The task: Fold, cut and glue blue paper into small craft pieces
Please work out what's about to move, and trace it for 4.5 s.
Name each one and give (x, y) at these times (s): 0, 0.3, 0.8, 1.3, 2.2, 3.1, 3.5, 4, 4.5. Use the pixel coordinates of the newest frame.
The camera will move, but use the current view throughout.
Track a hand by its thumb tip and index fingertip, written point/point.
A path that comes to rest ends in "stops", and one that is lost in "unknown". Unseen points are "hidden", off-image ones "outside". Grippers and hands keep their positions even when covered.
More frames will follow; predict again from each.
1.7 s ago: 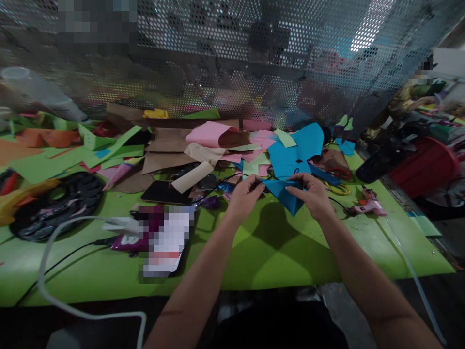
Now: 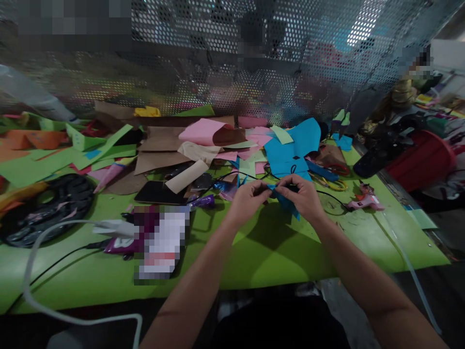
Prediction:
folded blue paper piece: (284, 200) (284, 200) (284, 199) (282, 199) (287, 191) (283, 201) (279, 180) (285, 196) (286, 197)
left hand: (274, 192)/(273, 193) (273, 191)/(273, 193) (274, 192)/(274, 194) (273, 193)/(273, 194) (265, 182)/(265, 187) (273, 193)/(274, 199) (265, 179)/(260, 189) (275, 189)/(271, 197) (277, 190)/(276, 199)
right hand: (276, 186)/(280, 189) (276, 186)/(280, 188) (276, 187)/(280, 188) (276, 187)/(280, 190) (284, 182)/(290, 180) (277, 188)/(277, 189) (299, 177)/(291, 161) (290, 183)/(285, 180) (290, 183)/(288, 182)

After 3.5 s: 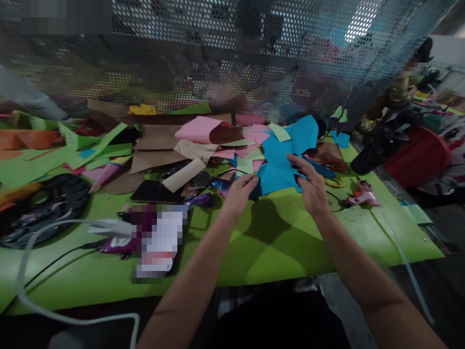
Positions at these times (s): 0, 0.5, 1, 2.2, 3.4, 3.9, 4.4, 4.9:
folded blue paper piece: (276, 177) (283, 193) (283, 194) (268, 191) (269, 187) (271, 184) (270, 182) (271, 190)
left hand: (262, 177)/(258, 187) (272, 186)/(269, 194) (274, 188)/(274, 196) (260, 179)/(267, 181) (261, 176)/(264, 174) (261, 174)/(258, 177) (257, 172)/(252, 177) (261, 175)/(256, 182)
right hand: (296, 174)/(288, 158) (288, 180)/(282, 178) (287, 180)/(285, 180) (279, 187)/(267, 180) (276, 189)/(264, 176) (280, 184)/(275, 180) (286, 179)/(285, 159) (287, 175)/(284, 174)

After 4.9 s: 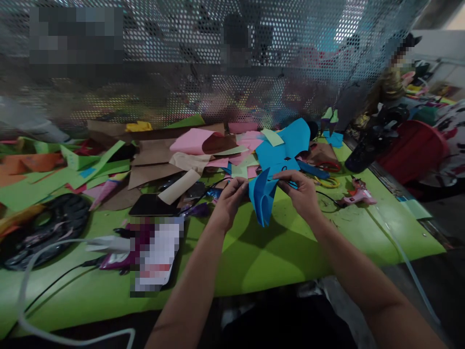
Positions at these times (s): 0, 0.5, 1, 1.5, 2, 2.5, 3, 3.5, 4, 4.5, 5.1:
folded blue paper piece: (262, 197) (264, 200) (269, 199) (272, 201) (272, 203) (259, 196) (259, 198) (265, 197) (268, 207) (269, 210) (254, 195)
left hand: (251, 183)/(248, 190) (254, 187)/(250, 192) (257, 189)/(254, 193) (259, 190)/(258, 194) (263, 192)/(261, 194) (251, 181)/(248, 188) (252, 183)/(248, 191) (257, 187)/(253, 193) (262, 197)/(264, 198) (263, 198)/(263, 199) (245, 181)/(240, 188)
right hand: (277, 181)/(274, 180) (277, 184)/(275, 178) (281, 179)/(279, 176) (276, 180)/(276, 180) (274, 183)/(278, 182) (272, 187)/(270, 177) (274, 185)/(272, 180) (280, 181)/(273, 180) (267, 195)/(265, 192) (268, 197)/(270, 198) (274, 183)/(274, 177)

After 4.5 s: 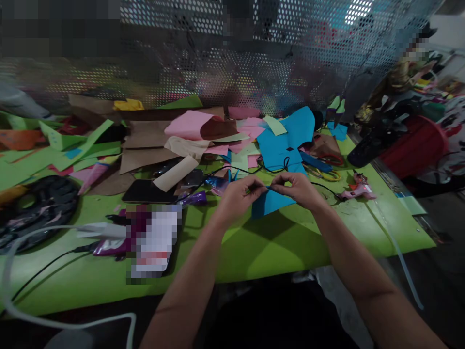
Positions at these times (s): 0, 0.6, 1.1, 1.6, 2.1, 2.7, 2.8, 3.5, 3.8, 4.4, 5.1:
folded blue paper piece: (270, 202) (255, 186) (262, 197) (261, 195) (262, 191) (269, 202) (269, 204) (269, 207) (267, 200) (258, 192) (259, 189)
left hand: (265, 189)/(264, 191) (247, 171)/(241, 177) (259, 184)/(259, 186) (265, 185)/(263, 177) (263, 183)/(261, 182) (267, 188)/(265, 188) (269, 190)/(267, 191) (271, 192)/(266, 196) (265, 187)/(262, 189) (260, 178)/(258, 183) (258, 178)/(255, 180)
right hand: (270, 188)/(271, 190) (278, 174)/(277, 168) (269, 184)/(267, 183) (267, 185)/(271, 188) (266, 184)/(271, 188) (268, 187)/(269, 183) (268, 187)/(267, 184) (268, 187)/(269, 189) (269, 183)/(267, 184) (268, 185)/(272, 186) (269, 182)/(272, 181)

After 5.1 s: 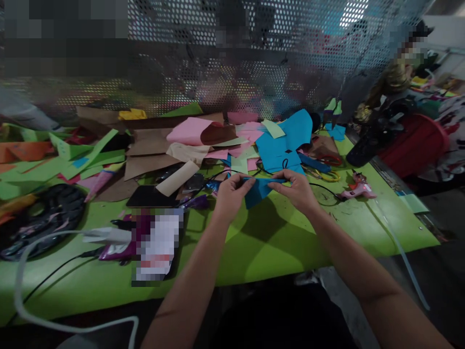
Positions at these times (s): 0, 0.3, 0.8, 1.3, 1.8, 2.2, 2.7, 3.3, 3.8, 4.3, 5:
folded blue paper piece: (258, 191) (258, 191) (257, 189) (262, 188) (260, 185) (256, 184) (258, 185) (265, 194) (268, 196) stops
left hand: (257, 180)/(254, 182) (256, 179)/(254, 183) (263, 187)/(256, 186) (264, 194)/(262, 191) (257, 182)/(250, 180) (258, 181)/(252, 190) (258, 182)/(254, 189) (264, 191)/(260, 197) (266, 194)/(263, 200) stops

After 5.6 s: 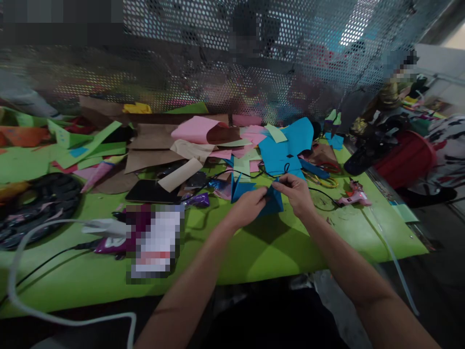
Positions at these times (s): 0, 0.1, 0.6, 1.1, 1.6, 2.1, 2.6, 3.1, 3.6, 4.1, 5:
folded blue paper piece: (270, 201) (271, 201) (261, 186) (265, 180) (277, 173) (261, 183) (261, 182) (263, 184) (268, 191) (269, 187) (265, 184)
left hand: (267, 197)/(263, 203) (268, 199)/(264, 204) (261, 182)/(255, 188) (268, 190)/(262, 195) (253, 179)/(254, 169) (260, 180)/(259, 189) (262, 182)/(260, 184) (265, 185)/(265, 185) (267, 193)/(264, 198) (268, 191)/(267, 194) (262, 181)/(263, 188)
right hand: (270, 183)/(278, 188) (273, 180)/(280, 185) (268, 187)/(274, 188) (274, 182)/(279, 183) (285, 175)/(286, 166) (279, 178)/(277, 182) (272, 184)/(275, 184) (270, 186)/(273, 185) (272, 183)/(276, 184) (274, 183)/(275, 179) (276, 185)/(271, 186)

